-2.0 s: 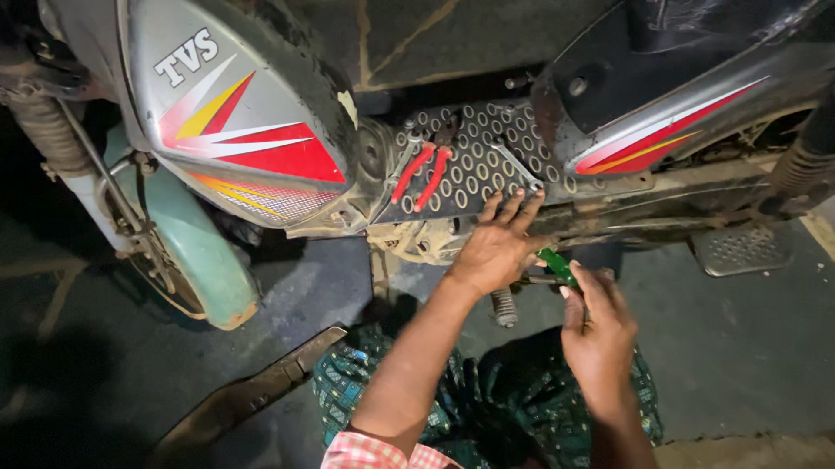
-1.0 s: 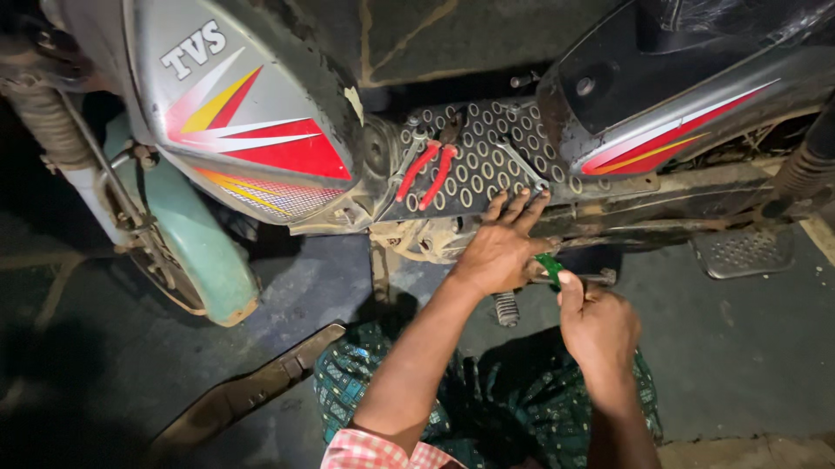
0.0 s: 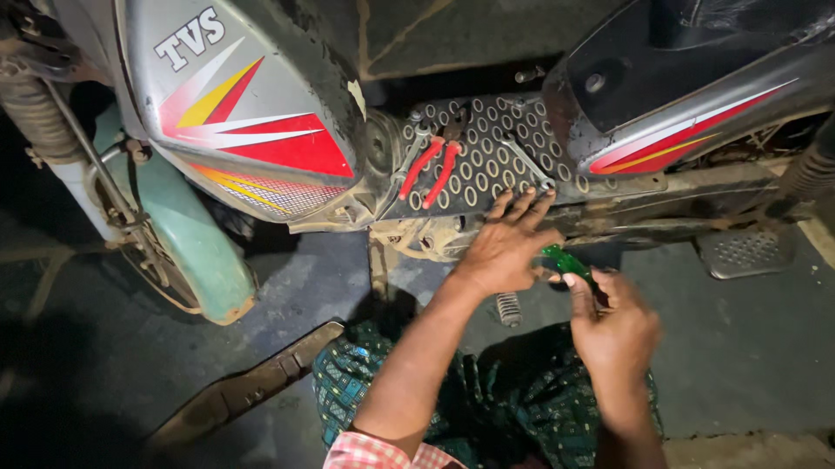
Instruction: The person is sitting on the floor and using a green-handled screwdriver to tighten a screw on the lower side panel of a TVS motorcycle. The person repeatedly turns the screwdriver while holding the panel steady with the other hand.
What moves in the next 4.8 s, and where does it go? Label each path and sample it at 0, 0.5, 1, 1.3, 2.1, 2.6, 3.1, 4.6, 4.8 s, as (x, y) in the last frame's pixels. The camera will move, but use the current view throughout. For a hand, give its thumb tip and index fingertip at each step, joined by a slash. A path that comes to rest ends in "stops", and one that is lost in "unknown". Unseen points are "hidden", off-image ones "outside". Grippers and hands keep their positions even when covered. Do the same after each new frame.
green-handled screwdriver: (566, 263) (555, 267) (547, 268) (545, 265) (550, 263) (570, 251) (571, 251) (558, 268) (562, 269)
left hand: (540, 276)/(557, 244) (538, 269)/(560, 249) (536, 274)/(562, 244) (536, 273)/(557, 241) (535, 269)/(554, 239) (546, 257)/(571, 230) (545, 252)/(568, 225) (541, 271)/(542, 240) (540, 270)/(534, 250)
right hand: (574, 278)/(594, 273) (554, 277)/(577, 293) (562, 286)/(557, 253) (557, 282)/(554, 249) (550, 273)/(562, 246) (571, 277)/(570, 257) (578, 271)/(584, 253) (557, 279)/(575, 268) (560, 275)/(582, 282)

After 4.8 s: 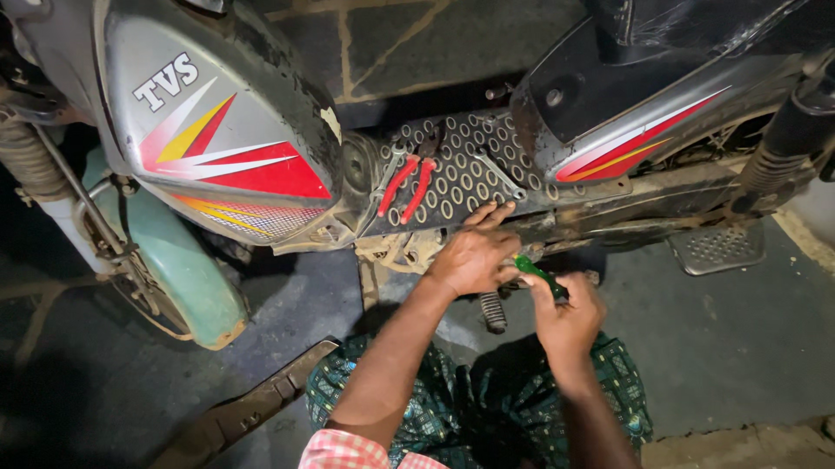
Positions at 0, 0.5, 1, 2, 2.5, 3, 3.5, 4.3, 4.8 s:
green-handled screwdriver: (532, 271) (518, 268) (523, 273) (523, 270) (510, 266) (525, 268) (524, 265) (521, 286) (499, 273)
left hand: (513, 273)/(507, 254) (511, 287)/(514, 253) (505, 277)/(525, 250) (508, 279)/(518, 255) (502, 276)/(510, 249) (498, 272)/(512, 249) (504, 269)/(514, 243) (505, 290)/(527, 254) (496, 285)/(511, 255)
right hand: (531, 277)/(552, 282) (530, 262)/(547, 274) (521, 285)/(533, 255) (512, 271)/(545, 290) (519, 281)/(520, 258) (514, 276)/(537, 262) (523, 275)/(539, 261) (506, 286)/(530, 280) (504, 292)/(507, 276)

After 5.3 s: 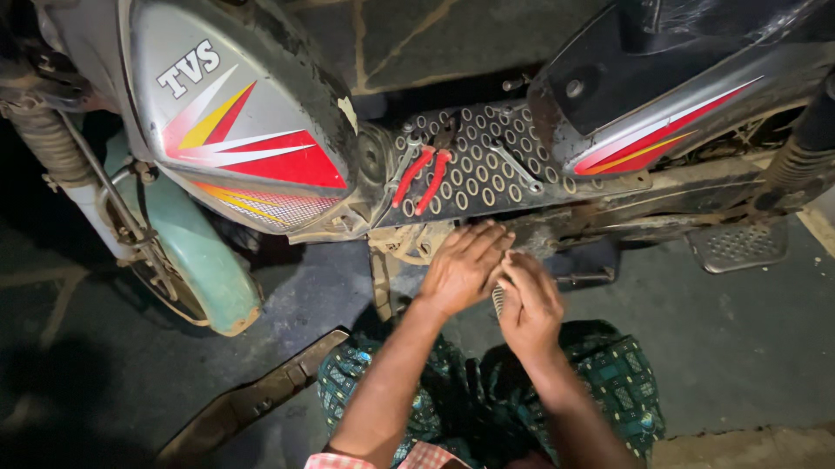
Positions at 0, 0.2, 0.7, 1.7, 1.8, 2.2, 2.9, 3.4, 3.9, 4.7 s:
green-handled screwdriver: (506, 258) (500, 254) hidden hidden hidden hidden hidden (489, 231) (492, 235) hidden
left hand: (500, 267)/(511, 231) (487, 261)/(501, 219) (489, 245)/(496, 213) (495, 238)/(497, 212) (495, 239)/(496, 214) (496, 241)/(497, 217) (494, 244)/(494, 209) (492, 246)/(494, 206) (494, 247)/(495, 217) (493, 245)/(490, 216)
right hand: (505, 277)/(507, 262) (484, 257)/(507, 246) (489, 238)/(490, 227) (485, 250)/(479, 235) (485, 251)/(478, 237) (485, 252)/(479, 238) (489, 238)/(493, 220) (495, 247)/(496, 232) (500, 250)/(494, 234) (477, 244)/(483, 232)

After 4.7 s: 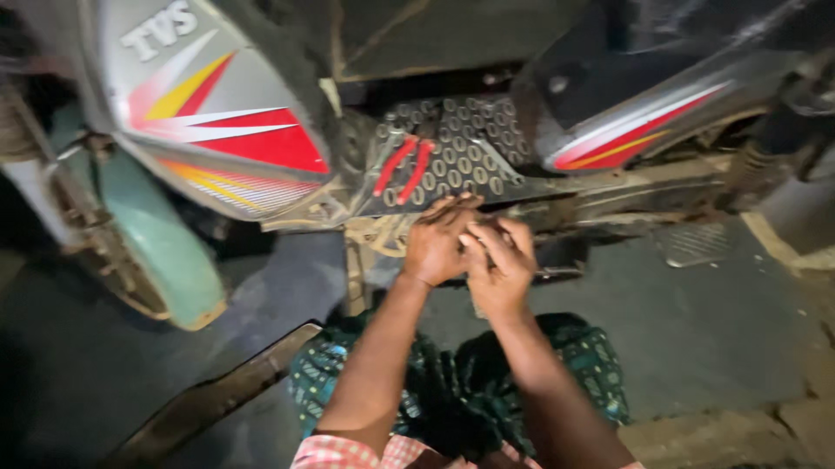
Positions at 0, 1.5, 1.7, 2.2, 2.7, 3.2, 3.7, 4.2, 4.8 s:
left hand: (481, 240)/(479, 211) (486, 243)/(479, 210) (481, 236)/(482, 211) (479, 237)/(483, 204) (480, 238)/(490, 211) (487, 249)/(491, 218) (489, 259)/(492, 229) (464, 254)/(473, 227) (488, 238)/(497, 207)
right hand: (468, 239)/(474, 227) (496, 244)/(493, 224) (492, 242)/(491, 224) (491, 237)/(494, 219) (498, 239)/(505, 222) (503, 245)/(508, 233) (502, 279)/(501, 261) (449, 284)/(477, 259) (497, 251)/(496, 227)

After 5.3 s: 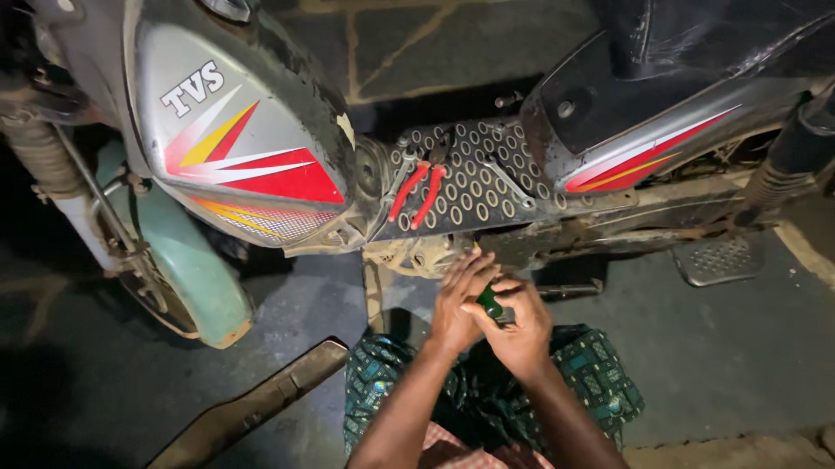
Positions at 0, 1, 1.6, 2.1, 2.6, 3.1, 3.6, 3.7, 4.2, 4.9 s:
green-handled screwdriver: (489, 301) hidden (490, 258) (489, 263) (497, 275) (491, 264) (490, 266) (493, 268) (496, 257) (501, 270)
left hand: (492, 291)/(496, 265) (484, 274)/(492, 237) (482, 269)/(490, 241) (489, 273)/(484, 245) (487, 274)/(489, 253) (481, 270)/(495, 237) (486, 272)/(483, 242) (484, 272)/(484, 246) (484, 271)/(498, 236) (488, 275)/(496, 248)
right hand: (464, 308)/(499, 297) (480, 286)/(480, 263) (488, 285)/(489, 265) (483, 289)/(495, 275) (476, 274)/(504, 275) (490, 284)/(496, 257) (479, 284)/(503, 271) (478, 285)/(507, 273) (502, 281)/(497, 259) (489, 285)/(509, 265)

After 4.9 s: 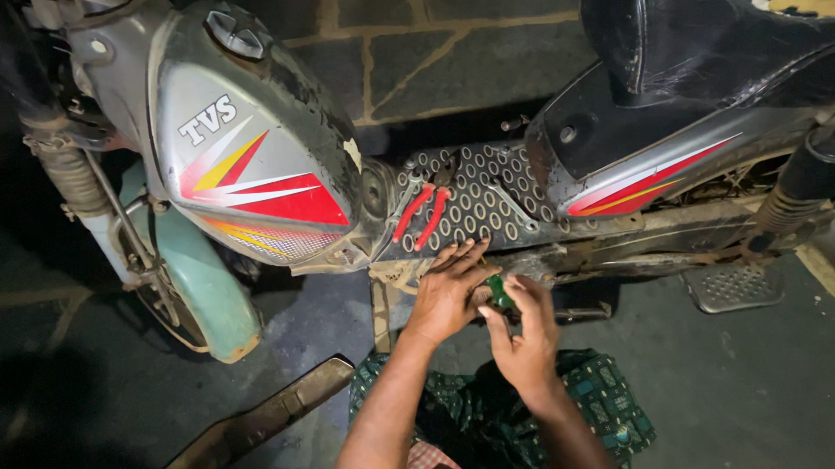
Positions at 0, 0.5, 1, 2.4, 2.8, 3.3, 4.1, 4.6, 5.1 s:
right hand: (487, 307)/(507, 287) (493, 311)/(517, 299) (486, 312)/(508, 295) (498, 312)/(483, 284) (488, 315)/(470, 295) (490, 314)/(472, 292) (491, 312)/(515, 296) (491, 304)/(510, 288) (503, 298)/(496, 274)

